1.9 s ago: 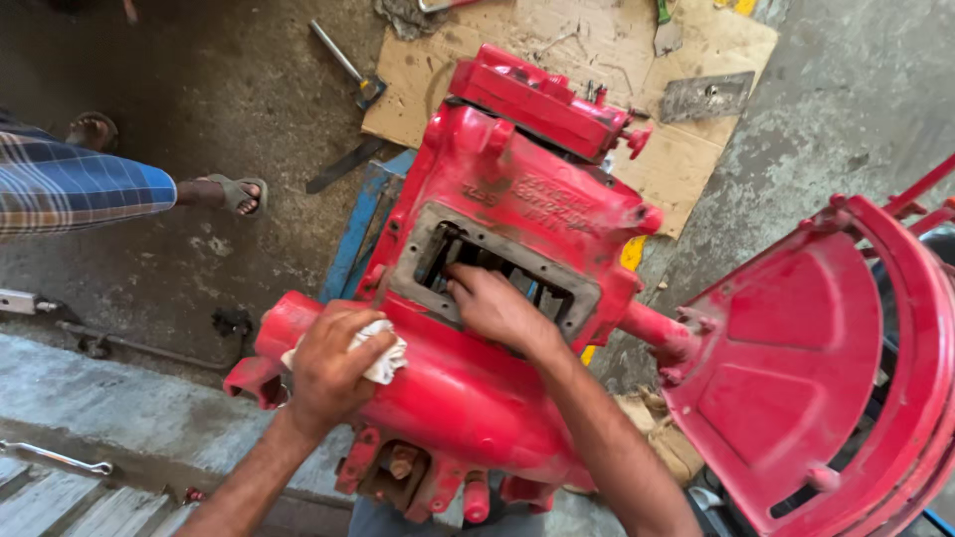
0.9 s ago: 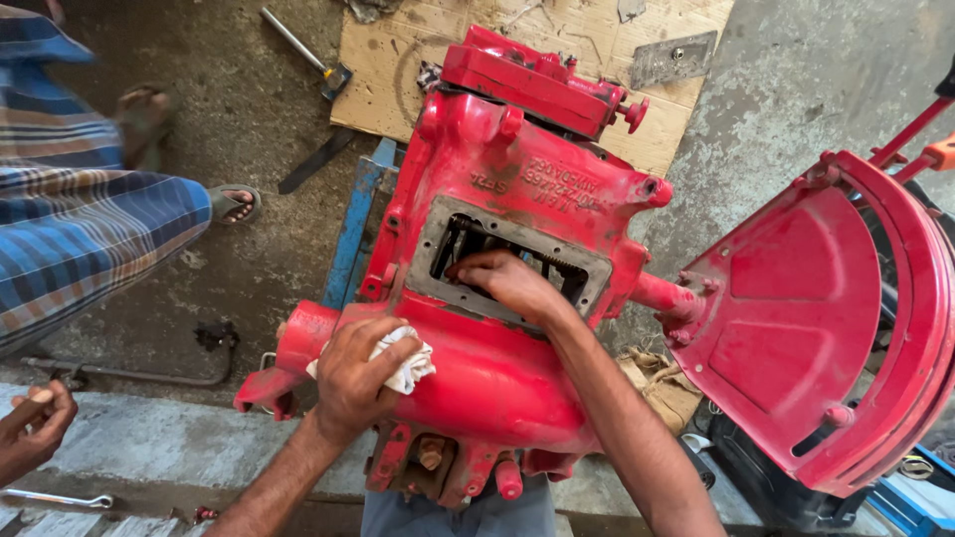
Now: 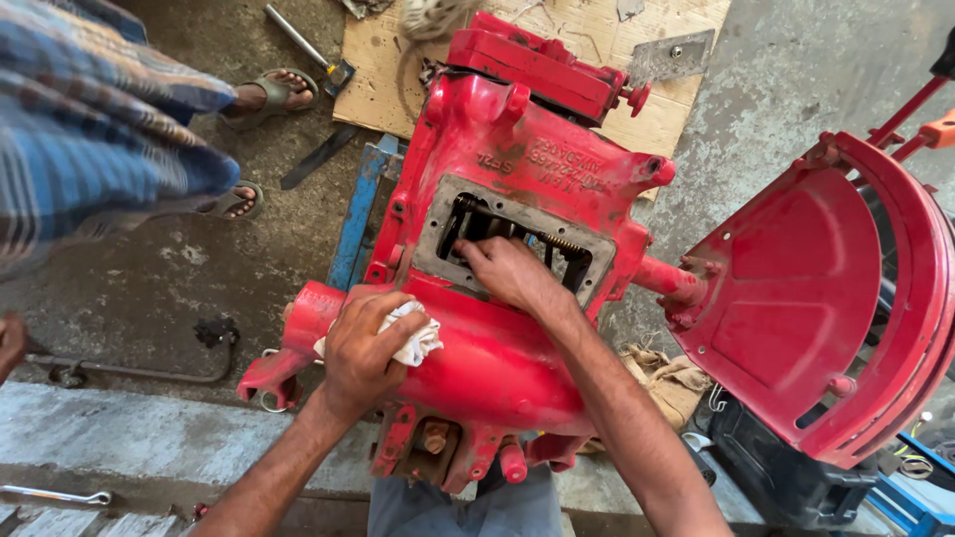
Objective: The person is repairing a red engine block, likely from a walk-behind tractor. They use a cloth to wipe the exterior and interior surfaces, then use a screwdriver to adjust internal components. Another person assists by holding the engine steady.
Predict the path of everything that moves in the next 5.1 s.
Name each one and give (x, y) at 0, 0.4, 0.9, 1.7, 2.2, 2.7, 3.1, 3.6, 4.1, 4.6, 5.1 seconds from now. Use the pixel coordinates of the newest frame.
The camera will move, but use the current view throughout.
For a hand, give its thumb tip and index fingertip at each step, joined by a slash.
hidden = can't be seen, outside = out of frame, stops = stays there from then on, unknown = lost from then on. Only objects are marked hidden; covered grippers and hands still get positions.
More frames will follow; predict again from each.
white cloth rag: (409, 334) (409, 334) (408, 340) (396, 345) (398, 343) (398, 339) (399, 340) (398, 339) (376, 344) stops
left hand: (412, 336)/(423, 315) (415, 334)/(424, 312) (418, 340)/(417, 308) (412, 286)/(404, 276) (408, 294)/(401, 277) (397, 302)/(391, 287) (402, 303)/(396, 288) (403, 300)/(406, 276) (438, 269)/(447, 241) (437, 206)/(434, 203) (452, 218)/(443, 204)
right hand: (470, 257)/(456, 246) (460, 247)/(462, 245) (454, 242)/(453, 238) (474, 218)/(485, 227) (465, 238)/(444, 236) (456, 256)/(432, 255) (461, 255)/(438, 256) (453, 260)/(434, 260) (449, 255)/(435, 249) (436, 251)/(442, 246) (449, 243)/(467, 251)

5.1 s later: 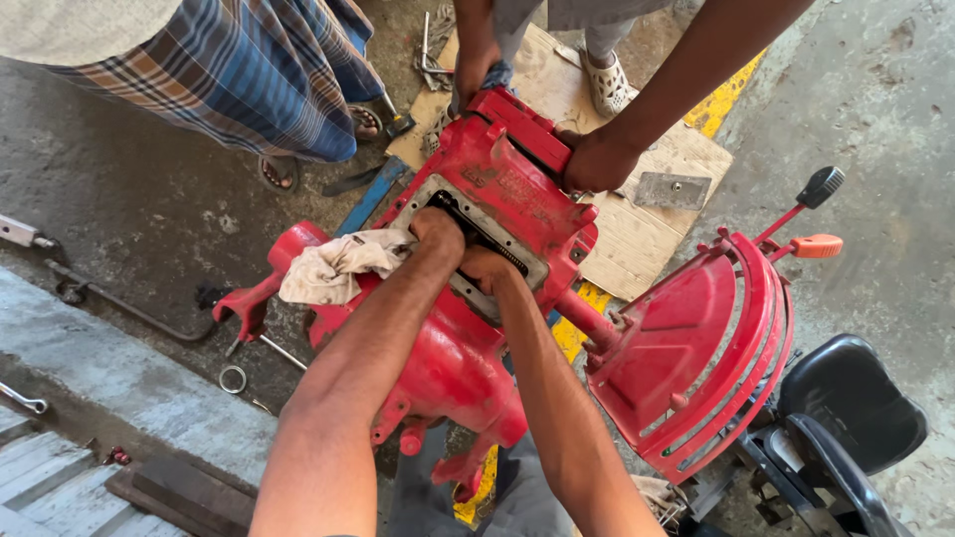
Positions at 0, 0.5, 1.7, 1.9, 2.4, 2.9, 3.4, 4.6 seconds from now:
left hand: (444, 243)/(442, 231) (448, 241)/(442, 228) (452, 237)/(443, 222) (454, 239)/(445, 222) (461, 235)/(449, 221) (457, 228)/(453, 223) (412, 242)/(419, 222) (442, 257)/(444, 254)
right hand: (431, 253)/(444, 268) (428, 246)/(439, 245) (427, 255)/(425, 269) (432, 256)/(433, 267) (433, 258)/(440, 266) (426, 257)/(426, 264) (472, 228)/(469, 231) (458, 307)/(448, 318)

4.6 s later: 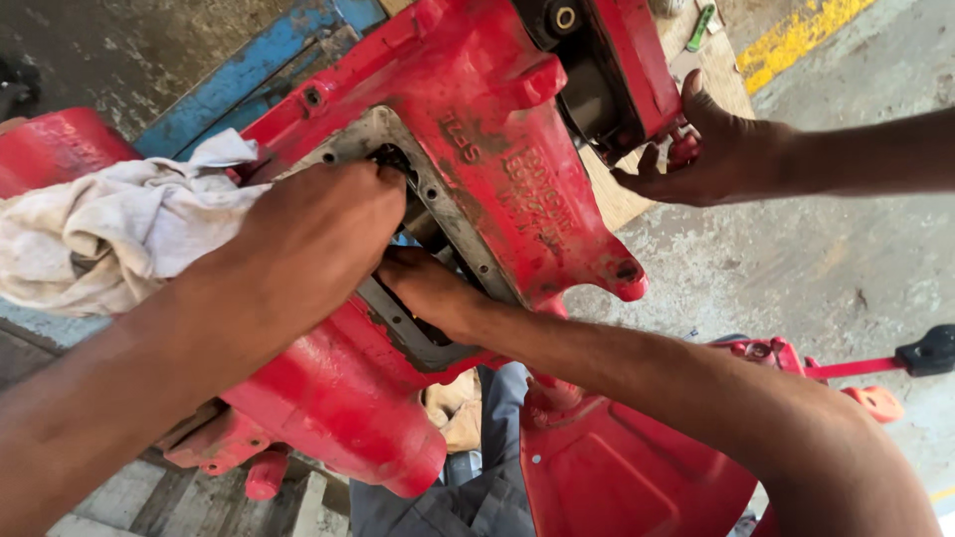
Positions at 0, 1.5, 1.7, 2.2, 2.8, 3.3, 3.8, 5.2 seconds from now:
left hand: (371, 225)/(376, 217) (338, 182)/(328, 179) (362, 157)/(369, 129) (365, 131)/(372, 95) (358, 175)/(390, 131) (374, 214)/(377, 205) (352, 221)/(359, 197) (369, 214)/(359, 195)
right hand: (380, 264)/(364, 265) (381, 278)/(355, 266) (385, 269)/(366, 253) (385, 290)/(385, 248) (399, 261)/(389, 263) (390, 260)/(379, 259) (370, 259)/(360, 262) (378, 260)/(362, 256)

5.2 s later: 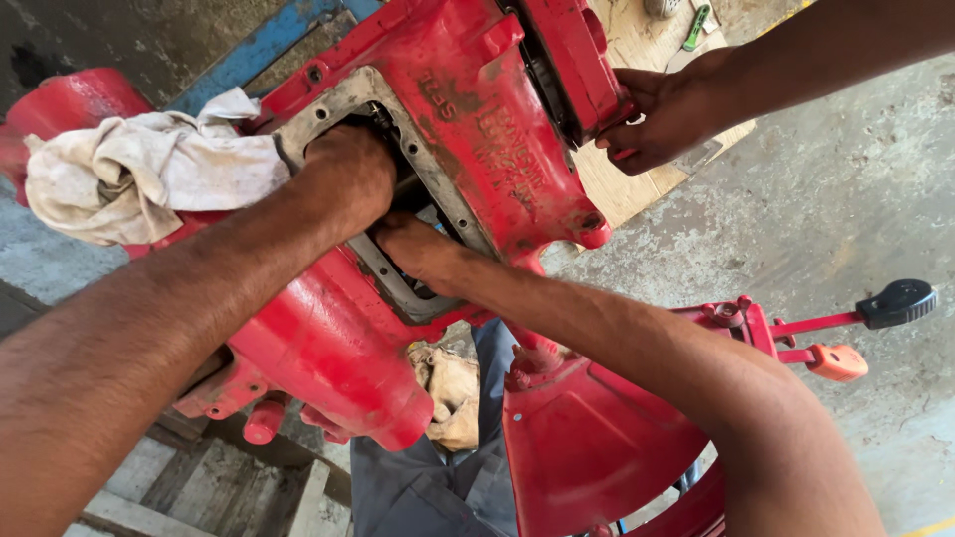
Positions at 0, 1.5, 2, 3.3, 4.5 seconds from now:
left hand: (369, 194)/(361, 177) (353, 200)/(349, 194) (331, 243)/(344, 208) (301, 215)/(319, 175) (384, 318)/(384, 292)
right hand: (378, 238)/(363, 236) (371, 253)/(359, 259) (363, 246)/(354, 249) (369, 267)/(345, 263) (391, 216)/(363, 210)

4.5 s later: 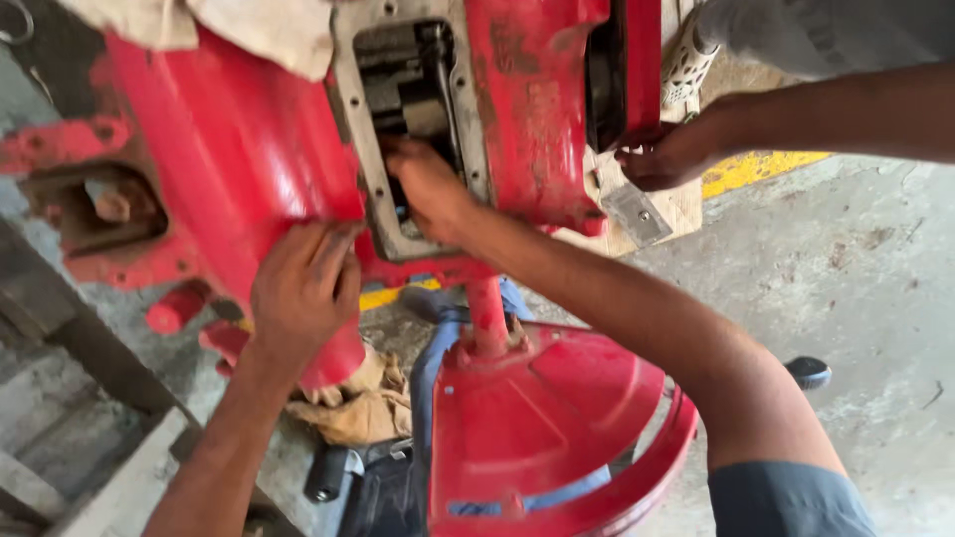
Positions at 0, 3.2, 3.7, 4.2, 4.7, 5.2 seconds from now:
right hand: (379, 166)/(353, 149) (338, 186)/(338, 168) (340, 196)/(340, 173) (329, 191)/(324, 169) (330, 194)/(325, 166) (336, 186)/(327, 163)

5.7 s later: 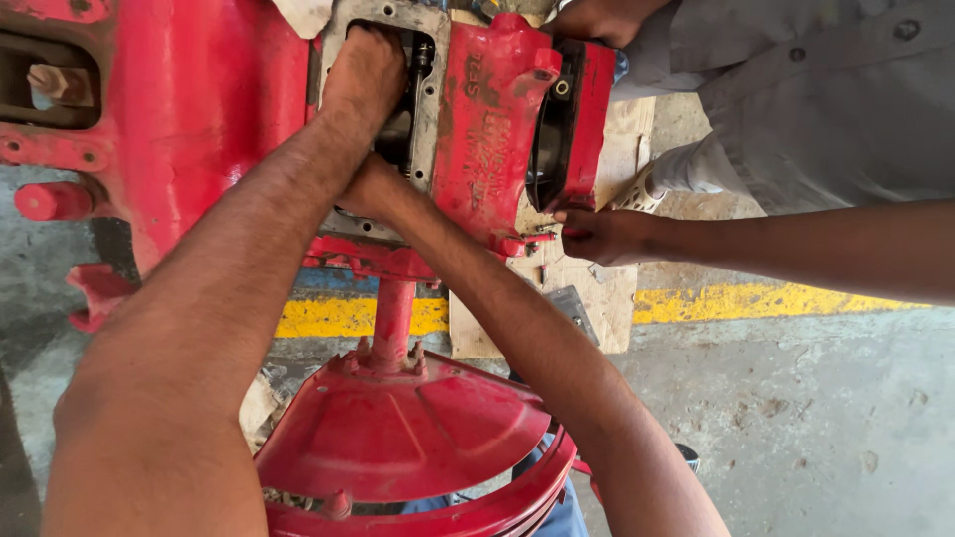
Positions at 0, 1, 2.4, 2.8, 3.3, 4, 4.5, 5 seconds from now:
white cloth rag: (304, 15) (304, 15) (6, 80) (115, 149) (194, 220) (328, 145) (323, 148) (320, 143)
left hand: (389, 70)/(381, 52) (346, 104)/(366, 58) (5, 160)/(67, 150) (91, 125)/(149, 114) (162, 192)/(201, 204) (288, 130)/(327, 110) (283, 128)/(320, 108) (283, 122)/(325, 102)
right hand: (291, 174)/(299, 155) (357, 188)/(370, 172) outside (79, 182)/(120, 142) (279, 230)/(339, 230) (277, 227)/(320, 226) (276, 234)/(311, 231) (275, 232)/(305, 230)

